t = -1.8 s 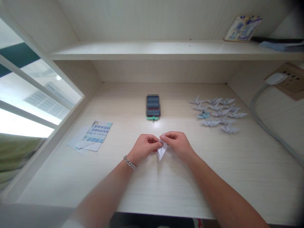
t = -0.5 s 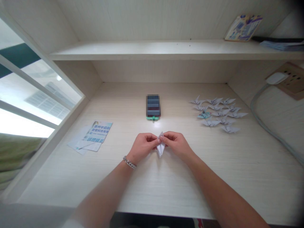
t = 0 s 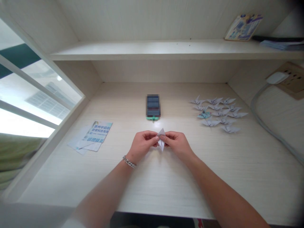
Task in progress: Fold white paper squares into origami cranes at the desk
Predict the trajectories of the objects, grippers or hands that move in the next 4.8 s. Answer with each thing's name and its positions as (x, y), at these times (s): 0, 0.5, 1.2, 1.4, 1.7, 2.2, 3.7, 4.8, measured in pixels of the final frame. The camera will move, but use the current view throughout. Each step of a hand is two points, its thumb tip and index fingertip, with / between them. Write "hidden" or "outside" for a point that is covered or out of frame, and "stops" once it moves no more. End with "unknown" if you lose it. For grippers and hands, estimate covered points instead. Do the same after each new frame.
left hand: (160, 137)/(161, 137) (161, 137)/(159, 134) (164, 141)/(161, 132) (164, 142)/(161, 134) (163, 144)/(163, 138) (164, 147)/(163, 148) (162, 139)/(161, 140) (159, 135)/(158, 137)
right hand: (162, 137)/(158, 136) (162, 135)/(159, 136) (163, 134)/(162, 133) (164, 132)/(163, 131) (166, 132)/(165, 130) (166, 132)/(165, 131) (164, 135)/(164, 135) (161, 137)/(160, 140)

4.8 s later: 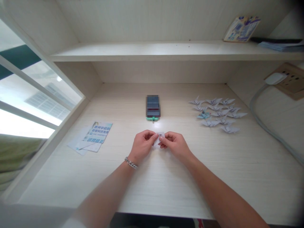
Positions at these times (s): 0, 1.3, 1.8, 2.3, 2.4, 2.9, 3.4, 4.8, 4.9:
partly folded white origami paper: (159, 141) (165, 138) (163, 138) (160, 144) (159, 145) (161, 141) (163, 144) (158, 143) (158, 144)
right hand: (161, 138)/(160, 141) (166, 132)/(165, 135) (166, 132)/(165, 134) (161, 139)/(161, 142) (160, 140)/(160, 142) (162, 137)/(161, 138) (164, 135)/(163, 137) (161, 141)/(158, 143) (161, 141)/(159, 143)

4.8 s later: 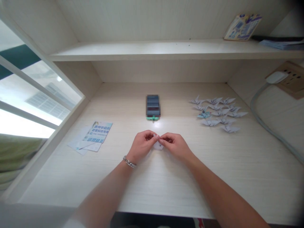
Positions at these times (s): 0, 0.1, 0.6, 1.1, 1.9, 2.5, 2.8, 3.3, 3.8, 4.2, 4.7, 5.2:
partly folded white origami paper: (158, 143) (158, 143) (158, 140) (162, 143) (160, 130) (159, 130) (158, 129) (158, 129) (158, 128) (159, 129) stops
left hand: (159, 138)/(159, 139) (159, 138)/(158, 139) (156, 133)/(156, 134) (158, 142)/(159, 144) (158, 135)/(157, 134) (159, 136)/(156, 135) (159, 135)/(155, 131) (159, 136)/(158, 133) (159, 135)/(158, 134) (160, 136)/(159, 135) (161, 138)/(162, 135) (158, 135)/(154, 130)
right hand: (161, 141)/(158, 142) (161, 140)/(158, 142) (164, 139)/(163, 140) (163, 138)/(162, 140) (165, 133)/(164, 131) stops

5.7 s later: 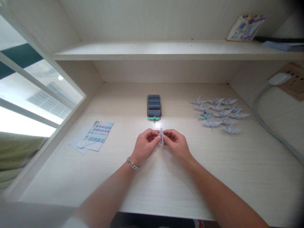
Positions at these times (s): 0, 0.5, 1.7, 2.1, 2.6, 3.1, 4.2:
partly folded white origami paper: (161, 136) (161, 137) (160, 141) (162, 141) (162, 141) (161, 142) (159, 142)
left hand: (161, 137)/(160, 138) (161, 137)/(160, 135) (160, 135)/(160, 135) (161, 136)/(161, 134) (161, 136)/(161, 133) (160, 135)/(160, 136) (159, 133)/(156, 130)

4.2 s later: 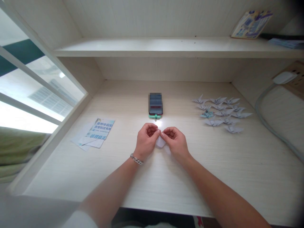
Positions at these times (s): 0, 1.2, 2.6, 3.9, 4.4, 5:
partly folded white origami paper: (161, 140) (162, 125) (162, 124) (160, 127) (159, 129) (158, 130)
left hand: (161, 131)/(157, 128) (162, 126)/(159, 121) (164, 128)/(161, 121) (161, 124)/(161, 125) (160, 124)/(159, 125) (159, 123)/(157, 126)
right hand: (163, 134)/(165, 132) (162, 125)/(166, 122) (163, 124)/(165, 119) (160, 127)/(164, 124) (159, 128)/(160, 131) (159, 127)/(160, 133)

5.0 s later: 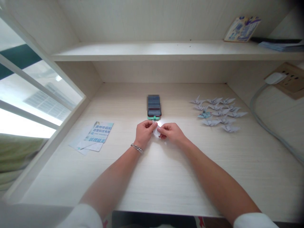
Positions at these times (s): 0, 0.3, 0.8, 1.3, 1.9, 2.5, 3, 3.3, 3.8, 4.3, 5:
partly folded white origami paper: (157, 131) (156, 130) (156, 130) (156, 129) (156, 131) (157, 130) (158, 124) (159, 123) (158, 124) (159, 124) (159, 126)
right hand: (157, 129)/(159, 135) (157, 128)/(159, 135) (157, 130)/(159, 136) (159, 127)/(159, 134) (157, 128)/(160, 133) (158, 127)/(161, 132) (161, 125)/(161, 125) (161, 125)/(160, 120) (161, 126)/(162, 122) (161, 129)/(161, 125) (162, 128)/(162, 126)

